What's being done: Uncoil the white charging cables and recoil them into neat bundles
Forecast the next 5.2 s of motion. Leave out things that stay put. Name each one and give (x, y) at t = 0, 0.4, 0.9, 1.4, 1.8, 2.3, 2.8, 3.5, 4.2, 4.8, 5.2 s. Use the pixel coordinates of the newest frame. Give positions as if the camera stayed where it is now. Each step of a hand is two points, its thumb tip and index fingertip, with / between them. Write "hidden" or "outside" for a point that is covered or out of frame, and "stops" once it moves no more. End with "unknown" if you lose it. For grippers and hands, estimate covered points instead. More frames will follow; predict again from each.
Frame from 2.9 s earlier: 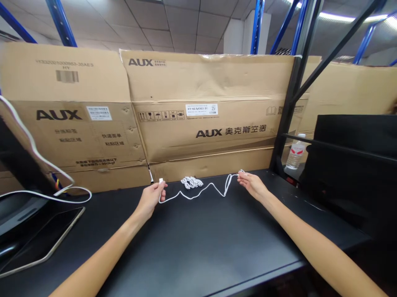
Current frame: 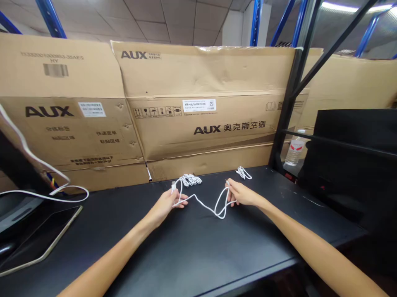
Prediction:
white charging cable: (203, 204) (202, 179) (204, 180) (204, 180) (203, 195) (208, 192) (209, 193) (206, 202) (208, 205) (212, 200) (211, 203)
left hand: (181, 190)/(182, 196) (165, 188)/(164, 188) (155, 185)/(153, 186) (149, 183)/(146, 185) (151, 180)/(150, 184) (191, 205)/(185, 202) (192, 202)/(183, 209) (190, 195)/(186, 204) (209, 212)/(204, 220) (209, 212)/(208, 203) (212, 214)/(214, 205)
right hand: (225, 188)/(228, 191) (231, 177)/(237, 184) (251, 166)/(257, 173) (267, 167)/(267, 169) (257, 162)/(256, 166) (230, 184)/(234, 188) (232, 193)/(236, 192) (220, 196)/(226, 196) (209, 194)/(210, 201) (213, 192)/(212, 203) (206, 199)/(207, 202)

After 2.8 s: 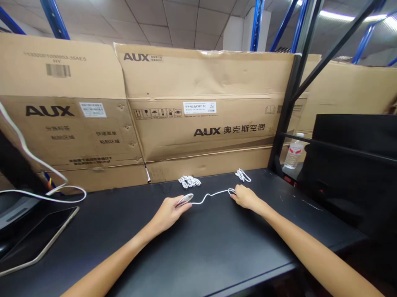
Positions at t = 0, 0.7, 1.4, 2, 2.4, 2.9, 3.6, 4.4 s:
white charging cable: (208, 195) (206, 204) (207, 207) (211, 202) (210, 205) (209, 202) (216, 209) (212, 203)
left hand: (191, 204)/(181, 211) (189, 197)/(185, 206) (208, 214)/(203, 223) (208, 214)/(207, 205) (211, 217)/(213, 207) (204, 207)/(204, 196) (209, 211)/(209, 206) (212, 212)/(213, 216)
right hand: (231, 195)/(235, 194) (220, 199)/(225, 199) (208, 196)/(210, 203) (212, 194)/(211, 205) (206, 202)/(206, 204) (208, 195)/(208, 204) (216, 189)/(212, 193) (209, 195)/(204, 199)

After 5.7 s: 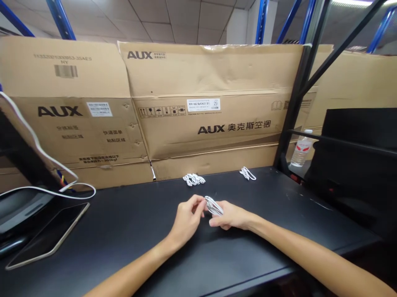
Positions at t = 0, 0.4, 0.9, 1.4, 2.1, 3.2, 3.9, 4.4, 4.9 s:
white charging cable: (213, 206) (215, 202) (221, 194) (218, 197) (223, 192) (222, 193) (214, 202) (214, 209) (213, 206)
left hand: (206, 201)/(208, 206) (204, 200)/(205, 203) (209, 205)/(210, 210) (217, 215)/(215, 213) (214, 215)/(211, 200) (211, 211)/(215, 216) (212, 211)/(211, 223) (215, 217)/(217, 200) (215, 212)/(219, 213)
right hand: (209, 226)/(209, 215) (209, 205)/(214, 210) (214, 200)/(224, 201) (211, 207)/(216, 216) (215, 196)/(217, 204) (215, 198)/(219, 203) (213, 194)/(212, 209) (215, 199)/(212, 216) (214, 194)/(217, 212)

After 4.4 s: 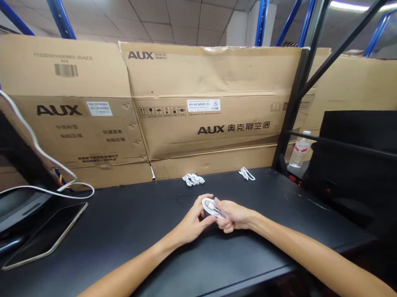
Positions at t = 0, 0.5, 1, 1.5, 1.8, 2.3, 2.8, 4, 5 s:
white charging cable: (214, 209) (213, 206) (213, 199) (210, 200) (212, 196) (209, 199) (209, 198) (209, 201) (213, 208)
left hand: (215, 216)/(217, 200) (215, 211)/(218, 213) (211, 207)/(214, 215) (210, 209)/(216, 215) (211, 215)/(215, 205) (213, 211)/(217, 210) (211, 208)/(209, 216) (208, 209)/(212, 213) (207, 209)/(209, 214)
right hand: (214, 198)/(212, 216) (214, 194)/(217, 212) (217, 188)/(220, 201) (213, 206)/(216, 214) (212, 199)/(219, 209) (210, 203)/(213, 210) (210, 201)/(210, 207) (211, 206)/(221, 207) (213, 203)/(216, 207)

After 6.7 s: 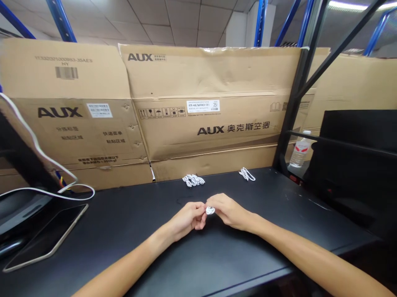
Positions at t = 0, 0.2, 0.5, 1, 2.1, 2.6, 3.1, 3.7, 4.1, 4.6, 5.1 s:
white charging cable: (210, 210) (213, 206) (209, 203) (212, 215) (211, 181) stops
white charging cable: (247, 174) (247, 174) (247, 174) (247, 174) (247, 174) (247, 174) (245, 173) (206, 205) (210, 209) stops
left hand: (210, 206)/(206, 216) (208, 210)/(208, 208) (208, 206)/(208, 215) (212, 218)/(212, 217) (209, 226)/(211, 205) (210, 224)/(209, 205) (209, 224)/(209, 206) (208, 211)/(214, 207) (207, 218)/(212, 206) (208, 216)/(206, 210) (208, 209)/(205, 203)
right hand: (214, 209)/(206, 212) (211, 203)/(213, 209) (211, 205)/(209, 209) (212, 211)/(214, 218) (214, 226)/(207, 202) (214, 226)/(208, 201) (243, 180)/(244, 177) (212, 215)/(209, 207) (214, 210)/(212, 209) (214, 199)/(214, 196) (207, 220)/(210, 210)

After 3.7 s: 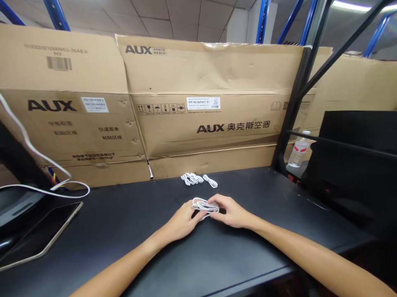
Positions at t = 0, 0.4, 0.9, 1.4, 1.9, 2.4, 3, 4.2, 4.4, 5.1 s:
white charging cable: (205, 205) (210, 209) (211, 208) (210, 207) (209, 210) (209, 210) (204, 204) (214, 192) (218, 197) (207, 198)
left hand: (207, 211)/(213, 206) (206, 218)/(211, 205) (207, 216)/(204, 210) (207, 209)/(204, 203) (197, 224)/(198, 198) (198, 225)/(198, 197) (205, 205)/(210, 195) (181, 205)/(181, 208) (182, 200)/(184, 201) (198, 203)/(199, 207)
right hand: (211, 215)/(209, 207) (213, 210)/(211, 209) (213, 198)/(214, 195) (206, 220)/(209, 210) (219, 225)/(214, 191) (222, 229)/(215, 194) (211, 205)/(209, 210) (256, 164)/(261, 166) (257, 163)/(262, 164) (218, 201)/(215, 201)

